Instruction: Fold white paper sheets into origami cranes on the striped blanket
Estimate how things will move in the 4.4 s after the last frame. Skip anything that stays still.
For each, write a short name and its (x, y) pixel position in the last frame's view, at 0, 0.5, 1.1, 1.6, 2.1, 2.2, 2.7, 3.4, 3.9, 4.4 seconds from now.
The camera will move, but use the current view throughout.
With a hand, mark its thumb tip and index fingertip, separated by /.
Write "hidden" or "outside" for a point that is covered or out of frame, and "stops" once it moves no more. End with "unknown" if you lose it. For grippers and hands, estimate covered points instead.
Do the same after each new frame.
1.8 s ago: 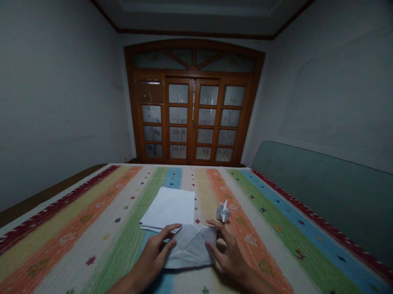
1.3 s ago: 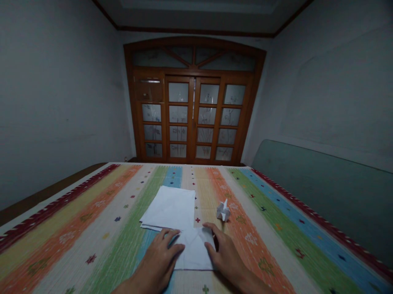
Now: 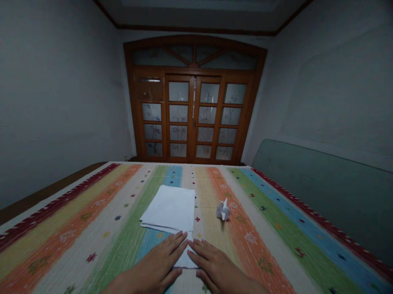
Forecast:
white paper sheet being folded: (187, 255) (188, 252) (188, 256) (186, 261) (184, 265) (185, 267) (189, 265) (186, 262) stops
left hand: (178, 272)/(191, 243) (178, 264)/(194, 249) (171, 259)/(188, 251) (169, 258)/(187, 238) (180, 258)/(192, 249) (180, 257)/(190, 252) (176, 258)/(188, 242) (178, 253)/(186, 234) (178, 246)/(183, 228) (181, 253)/(188, 235)
right hand: (200, 276)/(186, 255) (202, 271)/(188, 252) (202, 269)/(191, 248) (193, 266)/(190, 238) (193, 276)/(185, 252) (192, 279)/(186, 255) (196, 273)/(194, 252) (196, 258)/(190, 235) (197, 260)/(189, 237) (199, 257)/(192, 238)

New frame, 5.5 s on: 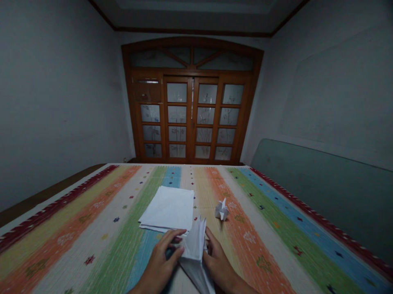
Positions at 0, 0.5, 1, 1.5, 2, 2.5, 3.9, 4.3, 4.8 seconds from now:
white paper sheet being folded: (195, 255) (197, 258) (193, 267) (192, 269) (192, 265) (193, 264) (194, 255) (189, 252) (188, 257)
left hand: (183, 246)/(187, 232) (186, 251)/(188, 236) (181, 263)/(191, 255) (180, 284)/(199, 259) (179, 286)/(192, 285) (175, 286)/(180, 286) (189, 255)/(189, 249) (193, 261)/(186, 234) (182, 264)/(184, 232)
right hand: (195, 241)/(189, 229) (202, 239)/(198, 222) (198, 255)/(190, 239) (197, 265)/(187, 240) (197, 262)/(191, 235) (201, 255)/(195, 236) (201, 257)/(194, 243) (194, 262)/(187, 248) (195, 260)/(193, 231)

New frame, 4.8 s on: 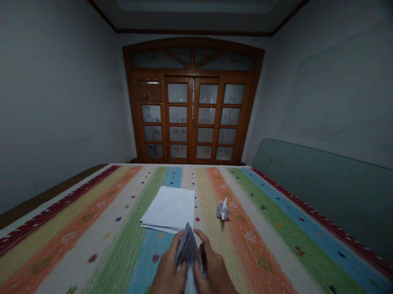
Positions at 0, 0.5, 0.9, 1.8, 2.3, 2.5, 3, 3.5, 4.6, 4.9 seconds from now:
white paper sheet being folded: (189, 256) (190, 261) (183, 262) (184, 264) (181, 273) (178, 275) (181, 277) (187, 275) stops
left hand: (183, 263)/(186, 232) (180, 265)/(193, 239) (182, 246)/(186, 251) (185, 246)/(186, 258) (178, 263)/(189, 256) (173, 270)/(190, 259) (172, 274)/(188, 263) (166, 287)/(190, 250) (171, 292)/(190, 250) (171, 292)/(189, 250)
right hand: (196, 259)/(194, 231) (197, 264)/(188, 241) (187, 260)/(186, 239) (197, 253)/(189, 253) (198, 258)/(187, 259) (198, 260)/(187, 259) (200, 263)/(193, 251) (207, 278)/(189, 251) (204, 278)/(190, 272) (210, 282)/(191, 273)

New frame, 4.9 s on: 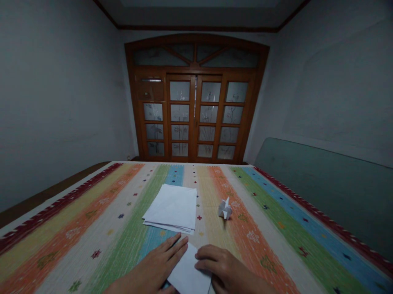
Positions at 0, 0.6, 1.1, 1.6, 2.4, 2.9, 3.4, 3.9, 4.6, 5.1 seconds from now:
white paper sheet being folded: (188, 273) (191, 271) (191, 271) (192, 271) (191, 266) (190, 268) (192, 262) (192, 261) (191, 265) (193, 266)
left hand: (173, 289)/(191, 248) (173, 290)/(184, 278) outside/(184, 278) (176, 288)/(186, 279) (179, 257)/(184, 256) (178, 258)/(186, 239) (181, 257)/(186, 232) (187, 250)/(187, 233) (183, 262)/(190, 239) (183, 260)/(183, 260)
right hand: (212, 280)/(193, 271) outside/(199, 283) (210, 288)/(201, 276) (209, 275)/(202, 276) (206, 252)/(200, 241) (205, 258)/(196, 242) (204, 253)/(196, 238) (204, 253)/(196, 238) (203, 257)/(194, 241) (205, 253)/(195, 239)

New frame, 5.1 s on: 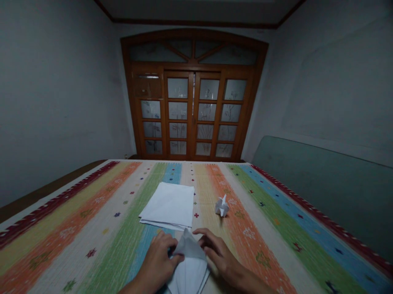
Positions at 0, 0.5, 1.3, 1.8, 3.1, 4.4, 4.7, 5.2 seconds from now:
white paper sheet being folded: (189, 264) (187, 264) (187, 265) (188, 267) (186, 269) (186, 273) stops
left hand: (180, 257)/(179, 257) (182, 257)/(178, 257) (184, 258)/(181, 262) (189, 262)/(186, 260) (188, 265)/(187, 260) (171, 269)/(180, 270) (172, 271)/(183, 269) (172, 265)/(177, 273)
right hand: (200, 251)/(192, 237) (201, 267)/(190, 243) (192, 262)/(186, 243) (196, 259)/(189, 240) (194, 277)/(189, 236) (198, 272)/(189, 269) (199, 274)/(187, 270) (197, 271)/(193, 274)

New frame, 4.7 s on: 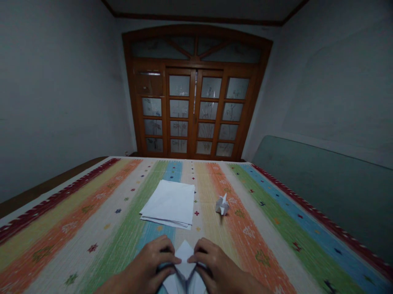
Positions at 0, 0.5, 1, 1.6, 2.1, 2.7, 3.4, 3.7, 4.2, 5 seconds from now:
white paper sheet being folded: (185, 270) (185, 270) (185, 270) (185, 268) (186, 265) (186, 262) (188, 260) (188, 262) (188, 263) (187, 265)
left hand: (172, 267)/(183, 265) (172, 261)/(177, 269) (167, 267)/(182, 273) (170, 257)/(180, 255) (172, 258)/(178, 247) (178, 247)/(176, 254) (185, 250)/(184, 250) (186, 253)/(185, 254) (184, 256)/(188, 257) (182, 258)/(186, 263)
right hand: (198, 271)/(187, 267) (197, 268)/(193, 271) (200, 268)/(188, 268) (200, 259)/(192, 261) (198, 259)/(196, 260) (196, 249)/(196, 254) (190, 250)/(189, 253) (190, 250)/(189, 254) (191, 256)/(188, 256) (194, 259)/(187, 262)

